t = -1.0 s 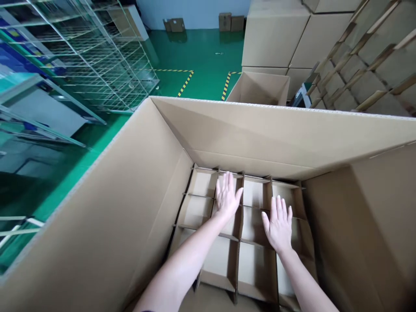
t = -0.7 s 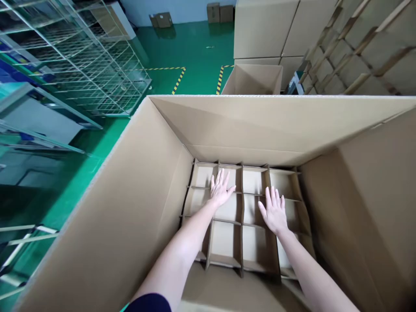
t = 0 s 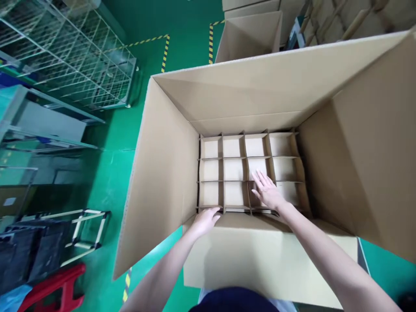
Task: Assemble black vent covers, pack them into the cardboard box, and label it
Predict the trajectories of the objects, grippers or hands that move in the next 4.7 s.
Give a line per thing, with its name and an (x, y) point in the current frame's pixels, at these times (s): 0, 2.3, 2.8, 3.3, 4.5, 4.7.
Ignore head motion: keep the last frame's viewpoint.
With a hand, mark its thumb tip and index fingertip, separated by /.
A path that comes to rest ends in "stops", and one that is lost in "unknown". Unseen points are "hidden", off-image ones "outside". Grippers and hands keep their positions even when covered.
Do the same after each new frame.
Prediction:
cardboard divider grid: (247, 173) hidden hidden hidden (399, 296) (399, 296)
left hand: (218, 214)/(221, 206) outside unknown

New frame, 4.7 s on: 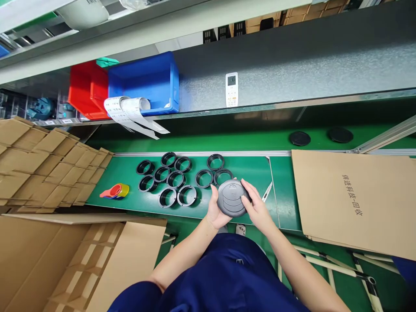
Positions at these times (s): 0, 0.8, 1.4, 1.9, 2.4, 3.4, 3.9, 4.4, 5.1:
black round vent cover: (232, 198) (227, 200) (222, 199) (218, 196) (213, 195) (221, 181) (227, 177) stops
black round vent cover: (299, 138) (299, 138) (299, 138) (299, 138) (299, 138) (299, 138) (299, 138) (260, 143) (222, 192)
left hand: (213, 185)/(235, 181) (208, 184)/(232, 182) (202, 184)/(225, 187) (202, 182)/(223, 186) (201, 183)/(217, 188) (200, 194)/(207, 198) unknown
right hand: (243, 198)/(241, 182) (257, 192)/(256, 180) (234, 188)/(228, 182) (227, 188)/(222, 182) (217, 196)/(215, 184) (217, 185)/(222, 170) (248, 151)/(252, 149) (256, 140)/(258, 145) (227, 180)/(220, 177)

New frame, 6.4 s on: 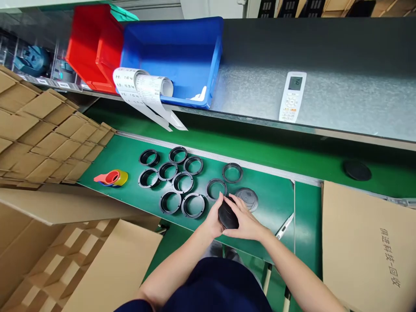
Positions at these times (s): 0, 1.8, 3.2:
black round vent cover: (228, 215) (234, 174) (234, 174)
black round vent cover: (357, 170) (326, 160) (227, 229)
right hand: (225, 232)/(227, 197) (326, 163)/(327, 165) (237, 212)/(228, 213)

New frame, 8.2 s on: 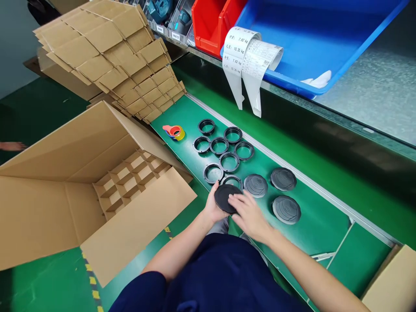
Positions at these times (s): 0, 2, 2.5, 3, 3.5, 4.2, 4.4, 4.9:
black round vent cover: (286, 209) (286, 209) (286, 209) (286, 209) (286, 209) (286, 209) (280, 196) (278, 205)
black round vent cover: (283, 179) (283, 179) (283, 179) (283, 179) (283, 179) (283, 179) (283, 171) (269, 186)
black round vent cover: (255, 185) hidden (136, 160) (150, 157) stops
black round vent cover: (228, 198) (207, 198) (124, 168) (138, 165) stops
left hand: (219, 184)/(234, 191) (210, 216)/(198, 190) (128, 171)/(114, 162) (139, 165)/(134, 159) (134, 166)/(131, 163) (229, 181)/(237, 174) (273, 178)/(292, 174) (257, 200)/(275, 181)

